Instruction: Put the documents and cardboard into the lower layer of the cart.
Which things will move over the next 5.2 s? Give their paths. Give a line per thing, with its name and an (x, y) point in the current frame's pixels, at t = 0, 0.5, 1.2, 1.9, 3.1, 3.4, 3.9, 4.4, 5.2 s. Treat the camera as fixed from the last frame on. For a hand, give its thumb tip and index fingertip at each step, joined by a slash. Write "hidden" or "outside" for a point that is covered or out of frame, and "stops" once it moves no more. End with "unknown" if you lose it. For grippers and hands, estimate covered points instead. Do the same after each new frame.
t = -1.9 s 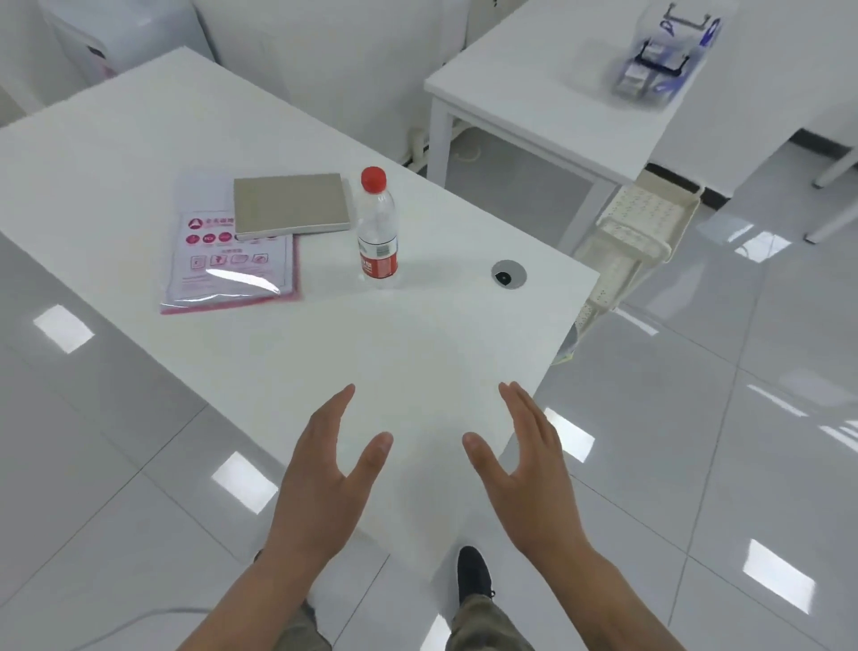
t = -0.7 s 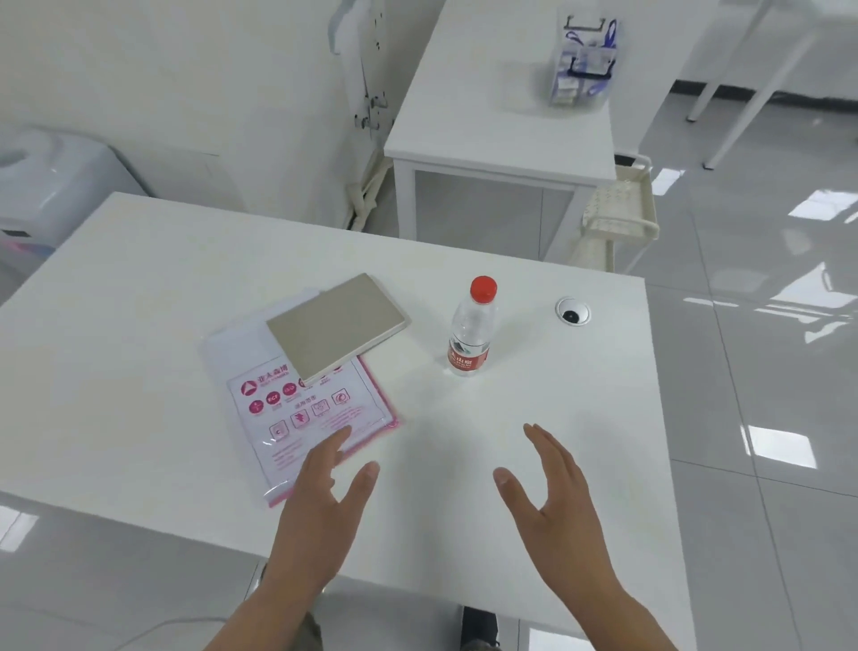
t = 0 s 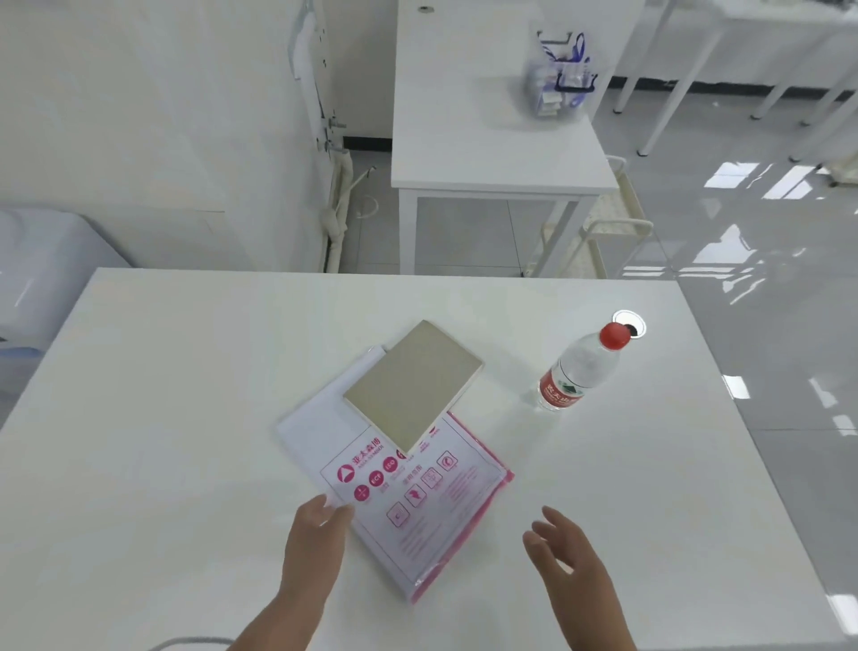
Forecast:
beige cardboard notebook: (413, 385) (413, 385) (454, 359) (440, 374) (398, 429) (401, 425) (410, 429) (407, 426) (521, 379)
documents in pink-printed plastic sleeve: (394, 467) (397, 463) (395, 401) (385, 402) (401, 392) (411, 382) (425, 381) (426, 366) (564, 352)
left hand: (350, 511)/(327, 499) (361, 466)/(345, 480) (382, 365)/(368, 341) (414, 357)/(411, 362) (384, 401)/(364, 403) (386, 404)/(377, 391) (372, 435)/(381, 398) (382, 431)/(381, 407) (503, 344)/(499, 325)
right hand: (522, 541)/(535, 511) (469, 380)/(480, 369) (475, 367)/(500, 353) (457, 374)/(508, 349) (422, 409)/(441, 408) (433, 408)/(451, 391) (450, 433)/(454, 402) (452, 431)/(450, 408) (613, 377)/(631, 356)

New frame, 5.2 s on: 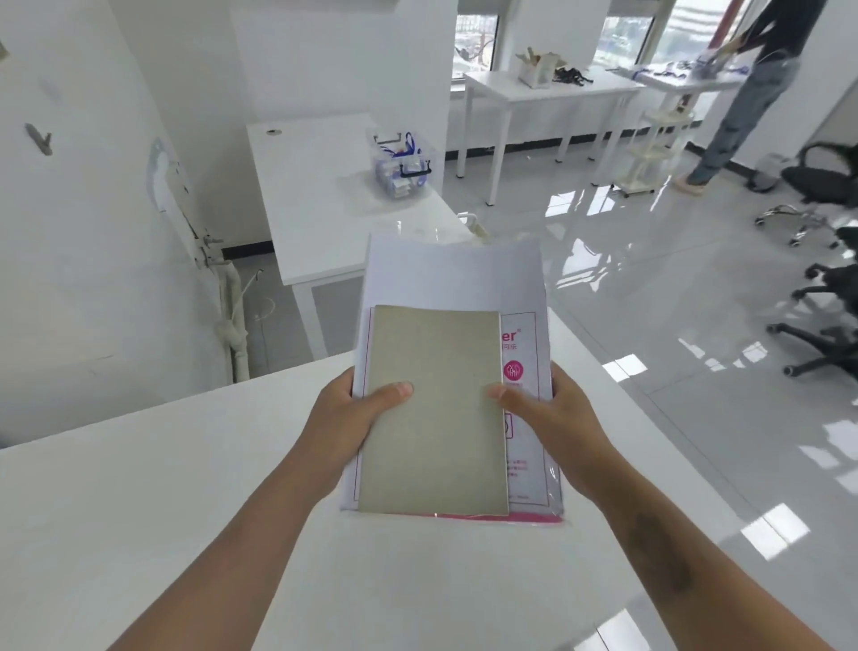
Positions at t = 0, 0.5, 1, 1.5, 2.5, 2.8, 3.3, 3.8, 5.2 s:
beige cardboard notebook: (436, 409) (622, 378) (617, 333) (680, 286) (678, 171) (622, 127) (570, 101) (534, 96) (524, 148)
documents in pink-printed plastic sleeve: (453, 376) (644, 342) (631, 295) (692, 254) (684, 151) (627, 110) (571, 87) (533, 83) (515, 139)
left hand: (410, 386)/(403, 373) (602, 368)/(583, 355) (598, 323)/(578, 319) (663, 278)/(648, 275) (666, 166)/(654, 165) (614, 119)/(603, 122) (565, 92)/(554, 99) (526, 93)/(521, 93) (526, 149)/(520, 153)
right hand: (493, 382)/(502, 364) (668, 356)/(665, 336) (656, 306)/(653, 290) (710, 262)/(706, 251) (697, 154)/(693, 149) (637, 112)/(635, 109) (578, 91)/(576, 88) (541, 85)/(539, 85) (512, 136)/(505, 135)

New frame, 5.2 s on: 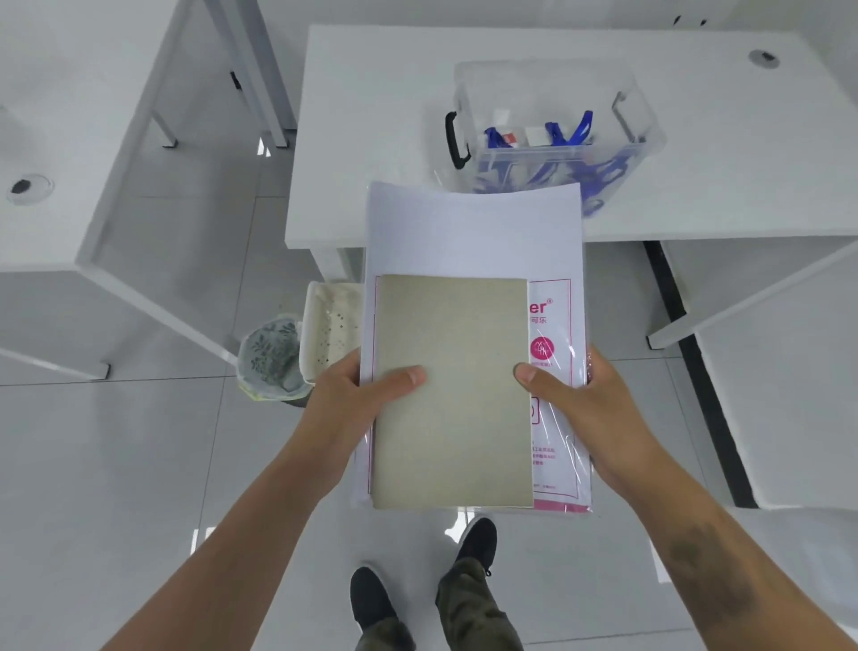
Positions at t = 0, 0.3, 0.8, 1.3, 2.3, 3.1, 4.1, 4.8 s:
beige cardboard notebook: (452, 391) (420, 426) (412, 471) (402, 492) (403, 430) (390, 377) (401, 361) (402, 382)
documents in pink-printed plastic sleeve: (476, 349) (441, 393) (421, 447) (411, 462) (394, 417) (360, 375) (370, 355) (359, 363)
left hand: (420, 377)/(418, 355) (395, 415)/(396, 398) (401, 485)/(397, 464) (395, 517)/(393, 489) (385, 425)/(381, 415) (382, 382)/(375, 380) (400, 383)/(399, 378) (393, 393)/(373, 367)
right hand: (519, 363)/(537, 347) (473, 406)/(486, 393) (442, 462)/(450, 442) (433, 523)/(430, 484) (420, 402)/(416, 389) (392, 345)/(394, 351) (385, 343)/(380, 318) (407, 391)/(416, 364)

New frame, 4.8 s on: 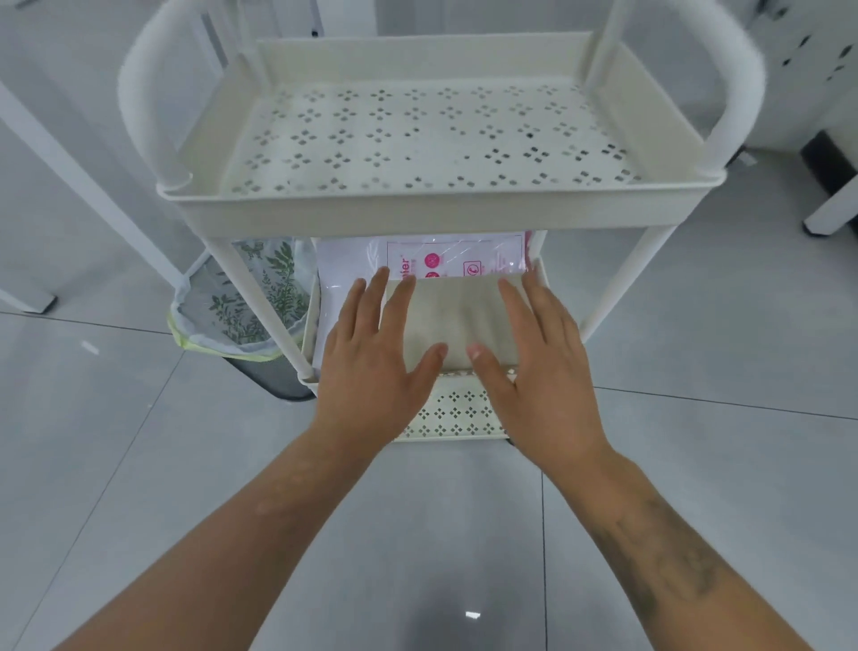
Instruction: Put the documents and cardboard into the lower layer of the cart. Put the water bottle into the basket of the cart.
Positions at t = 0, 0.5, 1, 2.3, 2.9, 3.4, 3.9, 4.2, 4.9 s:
left hand: (442, 345)/(404, 282) (395, 265)/(335, 126) unknown

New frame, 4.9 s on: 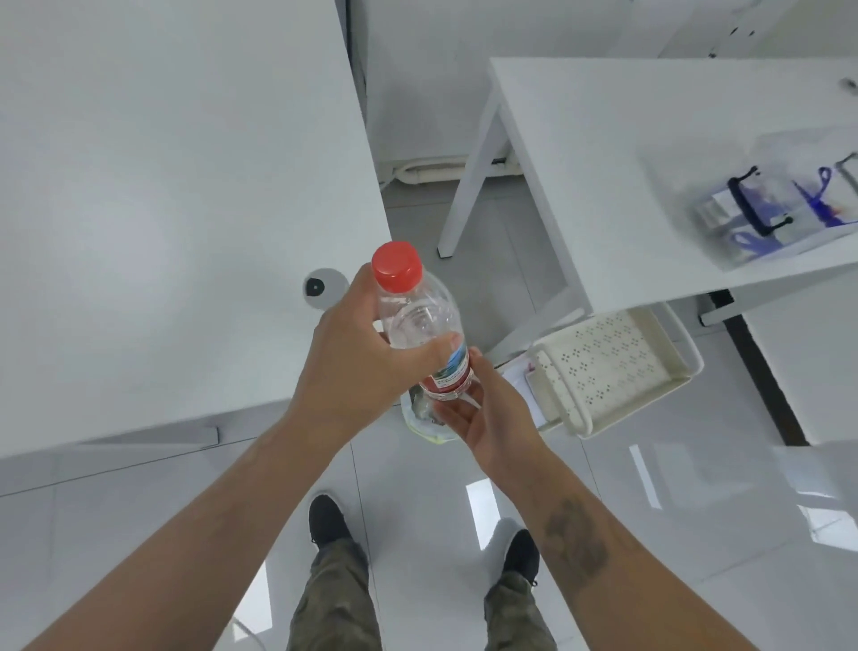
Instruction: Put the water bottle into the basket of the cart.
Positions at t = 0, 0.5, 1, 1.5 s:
water bottle with red cap: (425, 326) (630, 388) (659, 393) (617, 349)
left hand: (457, 337)/(419, 273) (751, 414)/(704, 359) (753, 411)/(721, 365) (653, 354)/(635, 330)
right hand: (468, 354)/(451, 361) (658, 397)/(645, 405) (683, 391)/(663, 395) (624, 353)/(619, 354)

